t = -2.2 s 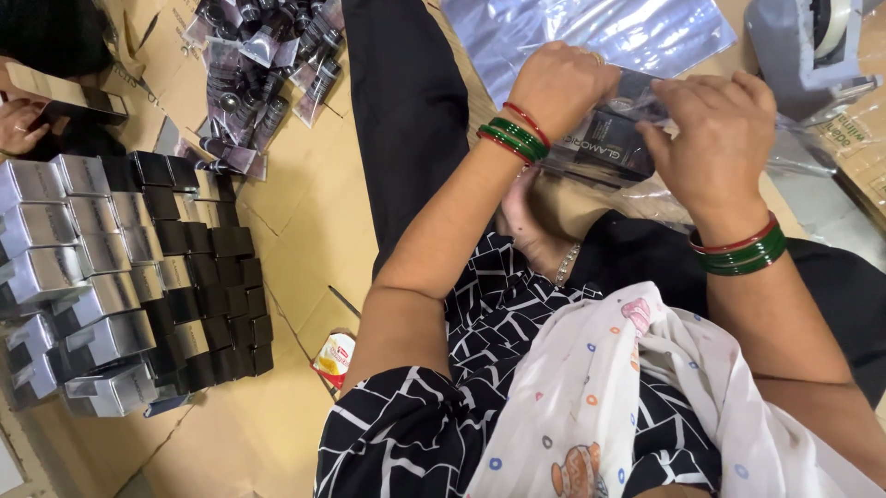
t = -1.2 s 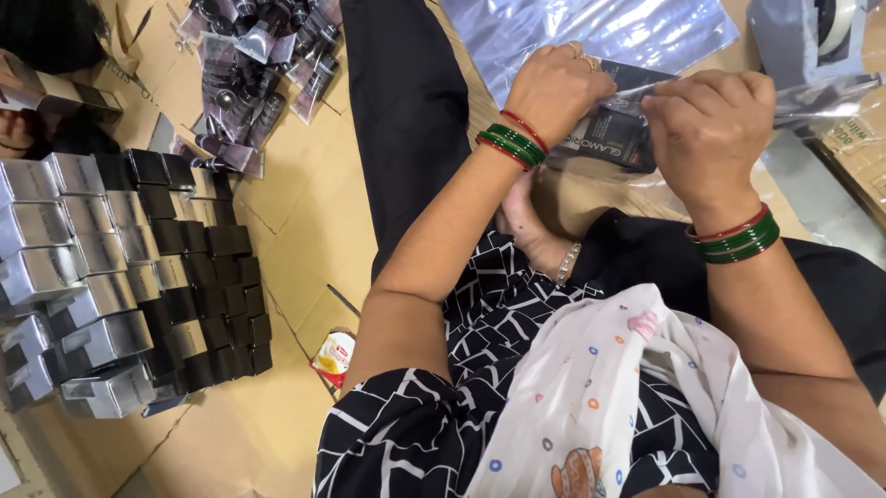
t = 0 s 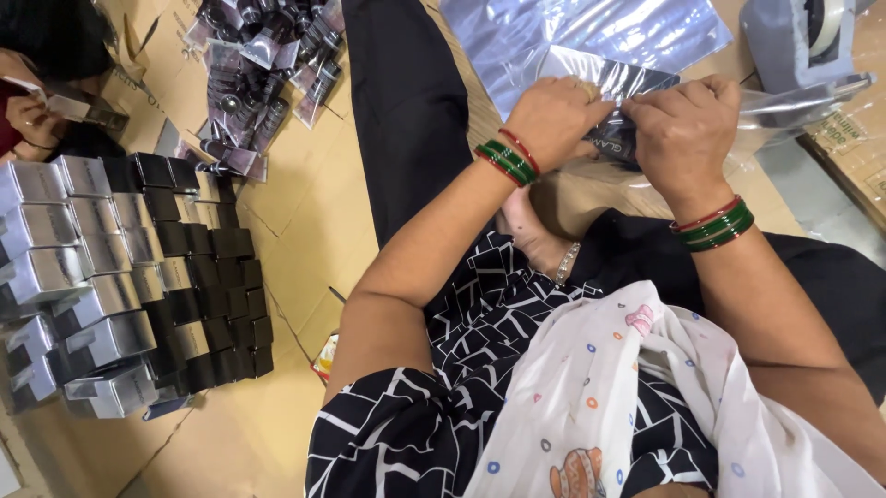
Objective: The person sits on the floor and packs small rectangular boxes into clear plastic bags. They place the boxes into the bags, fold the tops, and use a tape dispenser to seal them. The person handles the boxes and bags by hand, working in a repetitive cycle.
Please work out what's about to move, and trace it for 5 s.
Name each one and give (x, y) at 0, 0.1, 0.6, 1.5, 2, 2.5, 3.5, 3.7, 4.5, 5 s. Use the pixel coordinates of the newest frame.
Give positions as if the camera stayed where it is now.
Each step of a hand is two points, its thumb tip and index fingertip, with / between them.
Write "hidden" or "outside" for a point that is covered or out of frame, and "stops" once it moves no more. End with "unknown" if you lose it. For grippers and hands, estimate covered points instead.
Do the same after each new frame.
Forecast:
clear plastic bag of black and silver boxes: (615, 105) (610, 105) (597, 105) (618, 57) (649, 38) (660, 40) (644, 41) (643, 39) (630, 42) (634, 42)
grey-blue tape dispenser: (800, 47) (800, 47) (800, 47) (822, 37) (830, 33) (825, 57) (805, 57) (809, 56) (793, 62) (793, 62)
left hand: (594, 154)/(610, 104) (591, 156)/(605, 111) (586, 146)/(597, 119) (596, 58)/(600, 35) (601, 66)/(626, 32) (610, 76)/(638, 34) (614, 73)/(636, 40) (616, 71)/(636, 40) (620, 75)/(634, 46) (623, 78)/(637, 48)
right hand: (650, 111)/(631, 112) (644, 113)/(629, 113) (616, 158)/(625, 137) unknown

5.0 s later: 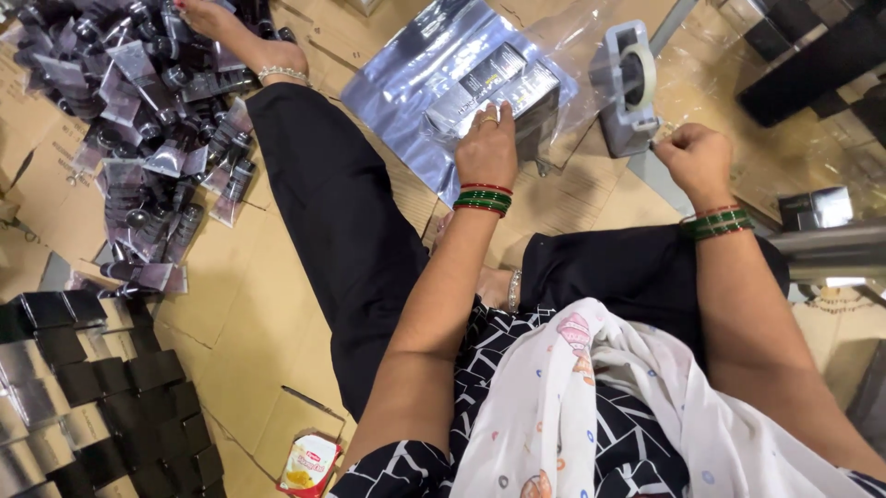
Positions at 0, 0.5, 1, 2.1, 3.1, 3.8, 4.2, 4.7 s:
left hand: (499, 129)/(503, 103) (500, 128)/(502, 102) (497, 126)/(501, 100) (481, 117)/(488, 92) (483, 122)/(491, 98) stops
right hand: (661, 147)/(665, 146) (657, 132)/(657, 143) (651, 136)/(667, 142) (644, 133)/(650, 139) (643, 143)/(656, 96) (642, 160)/(663, 111) (650, 135)/(660, 134) (644, 140)/(650, 154)

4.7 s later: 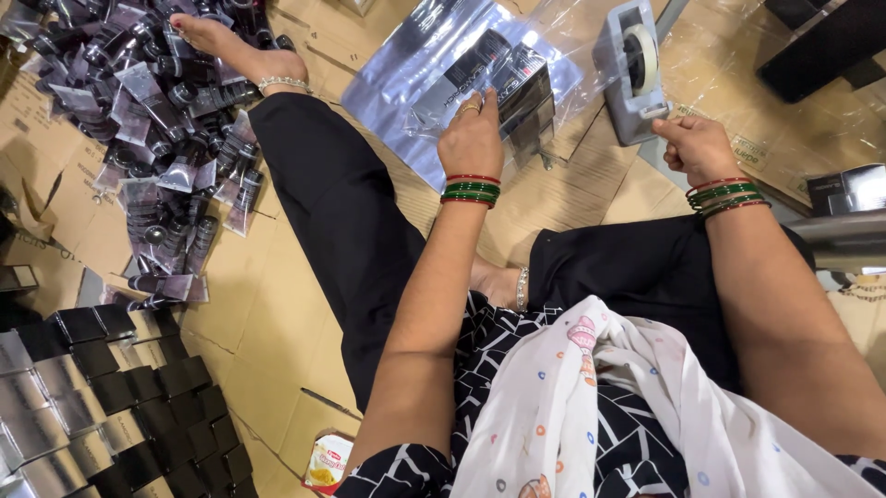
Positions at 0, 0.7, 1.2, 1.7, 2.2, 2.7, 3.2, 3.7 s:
left hand: (479, 119)/(489, 89) (479, 117)/(487, 87) (486, 112)/(489, 87) (486, 114)/(489, 86) (503, 130)/(504, 100) (510, 122)/(509, 107) (508, 123)/(504, 95) (518, 123)/(511, 86)
right hand: (655, 123)/(663, 137) (652, 118)/(653, 66) (657, 120)/(652, 63) (666, 132)/(664, 63) (584, 99)/(615, 21) (518, 92)/(534, 27) (529, 109)/(563, 44) (537, 123)/(561, 87)

